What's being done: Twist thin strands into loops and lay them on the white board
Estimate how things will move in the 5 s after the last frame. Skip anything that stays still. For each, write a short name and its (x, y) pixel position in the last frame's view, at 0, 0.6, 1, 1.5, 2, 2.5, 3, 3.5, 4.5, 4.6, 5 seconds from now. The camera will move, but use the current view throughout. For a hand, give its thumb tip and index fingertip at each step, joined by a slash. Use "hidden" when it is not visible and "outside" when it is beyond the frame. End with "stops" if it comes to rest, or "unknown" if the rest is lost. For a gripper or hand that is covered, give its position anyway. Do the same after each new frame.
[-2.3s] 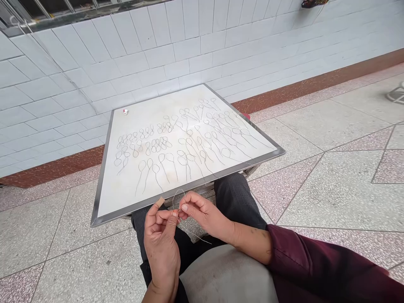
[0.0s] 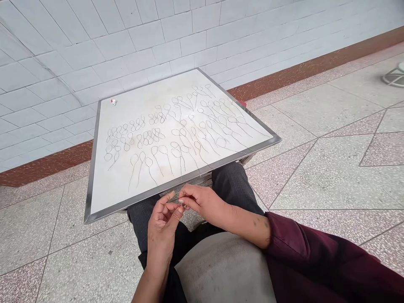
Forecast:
thin wire strand: (179, 203) (177, 203) (177, 202) (176, 203) (175, 207) (170, 198) (166, 196) (164, 200) (165, 202) (172, 205) (177, 199)
left hand: (181, 206)/(174, 194) (177, 203)/(173, 195) (177, 205)/(174, 195) (177, 204)/(173, 196) (174, 204)/(171, 196) (166, 197)/(159, 193) (161, 193)/(155, 189) (157, 193)/(150, 189) (158, 192)/(149, 183) (167, 193)/(155, 180) (176, 195)/(166, 183)
right hand: (181, 200)/(181, 204) (181, 200)/(181, 204) (179, 202)/(182, 207) (179, 206)/(179, 205) (179, 211)/(179, 210) (186, 209)/(182, 209) (190, 215)/(186, 212) (197, 222)/(192, 224) (181, 208)/(181, 208) (177, 198)/(175, 194) (174, 197)/(175, 196)

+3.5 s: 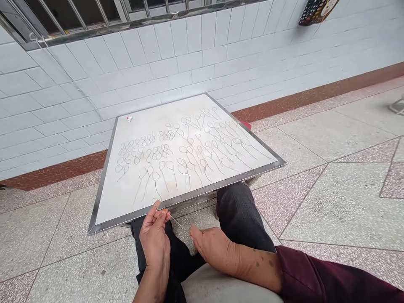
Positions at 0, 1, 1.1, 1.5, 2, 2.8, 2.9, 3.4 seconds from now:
thin wire strand: (170, 215) (171, 218) (177, 222) (183, 216) (185, 217) (191, 223) (191, 223) (196, 219)
left hand: (163, 208)/(157, 204) (165, 207)/(157, 197) (174, 209)/(163, 195) (182, 211)/(173, 198) (186, 219)/(176, 201) (194, 229)/(187, 208) (194, 229)/(188, 209) (199, 230)/(192, 210)
right hand: (200, 244)/(196, 245) (186, 226)/(185, 226) (183, 214)/(181, 210) (181, 214)/(181, 213) (181, 217)/(186, 218) (186, 210)/(191, 212) (186, 209)/(192, 212) (190, 202)/(195, 206)

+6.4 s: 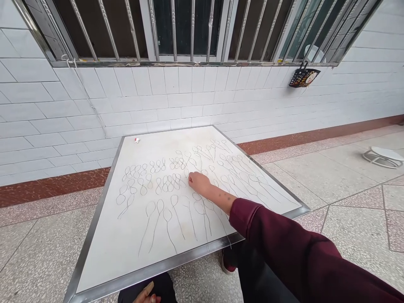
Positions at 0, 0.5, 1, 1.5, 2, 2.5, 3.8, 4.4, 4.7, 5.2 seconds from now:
thin wire strand: hidden (182, 181) (184, 178) (183, 250) (217, 302) outside (228, 296) outside outside outside
right hand: (186, 185)/(188, 181) (182, 184)/(183, 180) (186, 177)/(185, 179) (187, 249)/(188, 253) outside outside outside outside outside outside

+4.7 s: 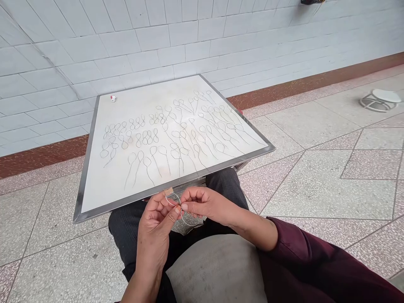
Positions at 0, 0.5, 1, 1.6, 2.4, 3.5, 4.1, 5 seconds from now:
thin wire strand: (181, 207) (181, 205) (181, 203) (179, 202) (179, 201) (179, 197) (179, 199) (186, 199)
right hand: (179, 207)/(184, 209) (181, 203)/(186, 205) (181, 203)/(185, 203) (181, 202)/(184, 205) (180, 201)/(184, 201) (178, 204)/(181, 203) (180, 202)/(181, 198) (181, 194)/(185, 196)

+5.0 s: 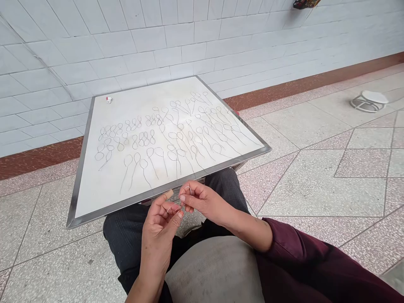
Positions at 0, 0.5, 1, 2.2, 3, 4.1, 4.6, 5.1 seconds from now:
thin wire strand: (182, 202) (174, 203) (176, 205) (176, 198) (174, 203) (172, 204) (168, 207) (178, 211)
left hand: (180, 210)/(170, 193) (171, 208)/(164, 195) (175, 209)/(167, 193) (171, 208)/(159, 192) (177, 211)/(163, 191) (173, 209)/(157, 191) (166, 208)/(165, 192) (184, 216)/(175, 192)
right hand: (177, 198)/(182, 199) (175, 205)/(178, 203) (178, 201)/(179, 207) (172, 205)/(171, 192) (174, 202)/(169, 197) (172, 198)/(163, 193) (173, 206)/(171, 206) (173, 213)/(167, 210)

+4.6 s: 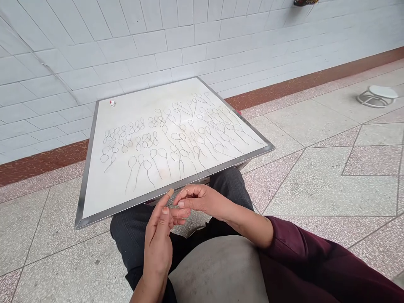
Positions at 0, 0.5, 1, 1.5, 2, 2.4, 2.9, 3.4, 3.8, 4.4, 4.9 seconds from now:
thin wire strand: (173, 206) (183, 209) (171, 204) (170, 212) (162, 211) (160, 214) (156, 213) (142, 213) (158, 212) (162, 210) (163, 210)
left hand: (170, 207)/(169, 192) (188, 215)/(179, 192) (173, 209)/(159, 192) (168, 210)/(152, 194) (158, 209)/(145, 198) (159, 212)/(145, 199) (156, 213)/(143, 200) (141, 210)/(127, 199) (157, 207)/(140, 194) (157, 204)/(145, 192) (158, 203)/(147, 194)
right hand: (177, 204)/(176, 206) (177, 212)/(172, 209) (173, 216)/(179, 212) (171, 223)/(175, 219) (175, 225)/(166, 228) (176, 229)/(168, 227) (181, 240)/(170, 241) (187, 233)/(176, 236) (170, 223)/(167, 225) (171, 221)/(164, 223) (174, 221)/(167, 224)

